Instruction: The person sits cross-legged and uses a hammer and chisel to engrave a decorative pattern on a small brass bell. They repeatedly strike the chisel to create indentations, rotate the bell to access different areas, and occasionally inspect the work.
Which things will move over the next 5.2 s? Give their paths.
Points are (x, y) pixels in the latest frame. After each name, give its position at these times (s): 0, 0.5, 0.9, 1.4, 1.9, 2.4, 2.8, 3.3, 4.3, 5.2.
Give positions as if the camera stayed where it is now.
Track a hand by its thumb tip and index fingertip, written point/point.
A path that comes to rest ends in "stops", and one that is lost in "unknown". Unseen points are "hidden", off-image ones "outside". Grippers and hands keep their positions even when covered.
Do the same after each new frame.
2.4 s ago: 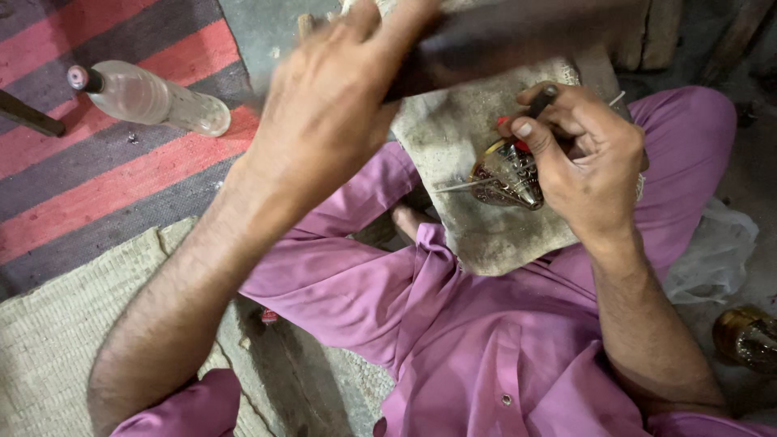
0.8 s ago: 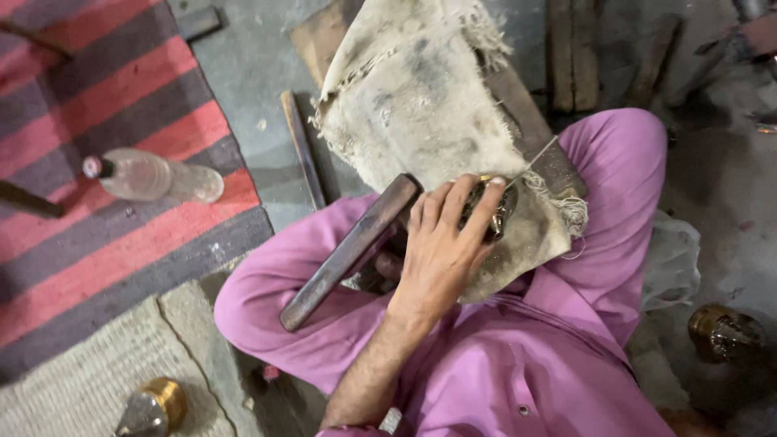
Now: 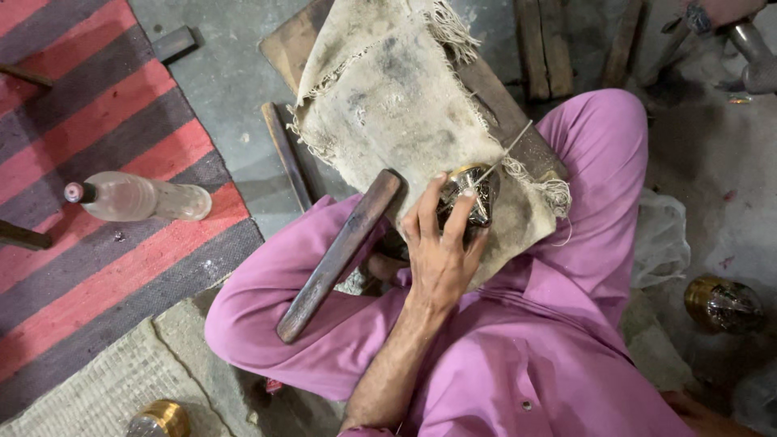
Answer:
dark wooden mallet bar: (339, 255) (339, 255) (339, 255) (344, 247) (344, 246) (346, 244) (353, 250) (335, 212) (346, 160) (333, 151)
small chisel with red band: hidden hidden hidden hidden hidden (512, 162) (481, 164) (469, 171) stops
left hand: (482, 233)/(469, 193) (419, 222)/(400, 202) (375, 209)/(364, 196) (354, 195)/(346, 181) (355, 194)/(347, 181) (356, 195)/(350, 183) (372, 269)/(357, 237) (362, 241)/(336, 201) (338, 203)/(338, 123) (316, 161)/(347, 100)
right hand: (673, 345)/(670, 336) (672, 328)/(669, 318) (675, 325)/(673, 315) (677, 313)/(675, 303) (660, 232)/(658, 220) (519, 151)/(503, 138) (482, 170)/(473, 146) (471, 176)/(464, 151) (468, 172)/(482, 167) (460, 174)/(468, 161)

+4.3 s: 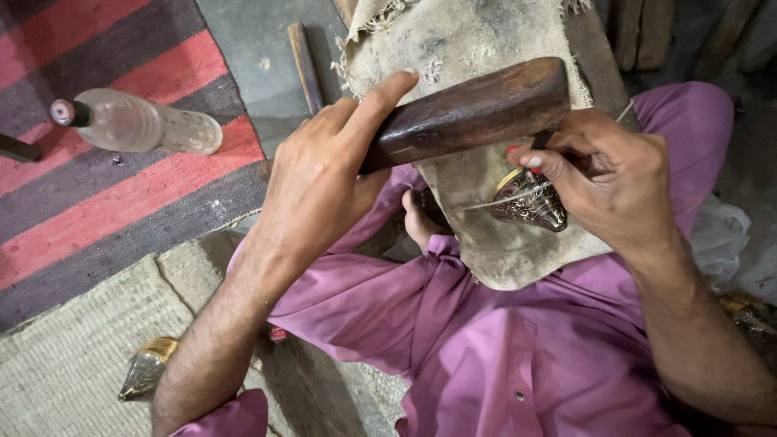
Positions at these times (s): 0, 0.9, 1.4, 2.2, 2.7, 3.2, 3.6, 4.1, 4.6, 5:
dark wooden mallet bar: (413, 130) (401, 117) (427, 106) (414, 106) (398, 98) (427, 109) (430, 114) (434, 98) (465, 84) (451, 93)
small chisel with red band: (534, 152) (532, 152) (532, 150) (546, 135) (538, 146) (576, 143) (556, 156) (535, 158) (553, 147) (541, 152)
left hand: (380, 169)/(402, 75) (361, 116)/(420, 45) (387, 150)/(412, 51) (377, 152)/(397, 63) (359, 93)/(442, 37) (386, 132)/(417, 64) (394, 144)/(434, 58) (406, 84)/(504, 32) (402, 80)/(477, 9) (414, 78)/(487, 27)
right hand: (534, 153)/(551, 149) (526, 155)/(538, 140) (523, 155)/(530, 141) (542, 139)/(549, 120) (536, 151)/(545, 140) (573, 145)/(585, 121) (547, 160)/(559, 140) (537, 163)/(553, 157) (540, 146)/(555, 137) (540, 151)/(553, 150)

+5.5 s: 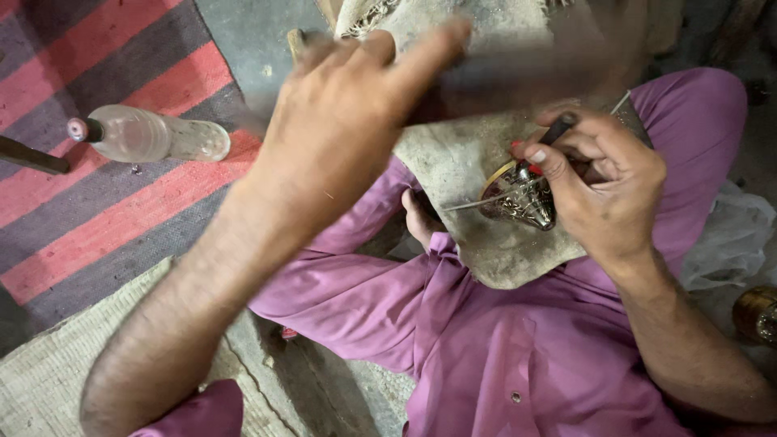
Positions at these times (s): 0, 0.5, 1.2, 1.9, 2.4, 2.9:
dark wooden mallet bar: (437, 87) (412, 87) (367, 97) (371, 238) stops
small chisel with red band: (544, 141) (538, 145) (543, 141) (590, 136) (592, 140) (614, 136)
engraved conical brass bell: (518, 193) (518, 193) (518, 193) (518, 193) (524, 181) (530, 176)
left hand: (383, 84)/(453, 24) (398, 71)/(469, 15) (361, 85)/(416, 35) (469, 239)/(459, 168) (503, 214)/(535, 156) (534, 209)/(492, 183)
right hand: (533, 145)/(546, 142) (530, 148)/(539, 141) (533, 141)/(538, 120) (587, 147)/(584, 122) (590, 153)/(582, 124) (624, 149)/(609, 121)

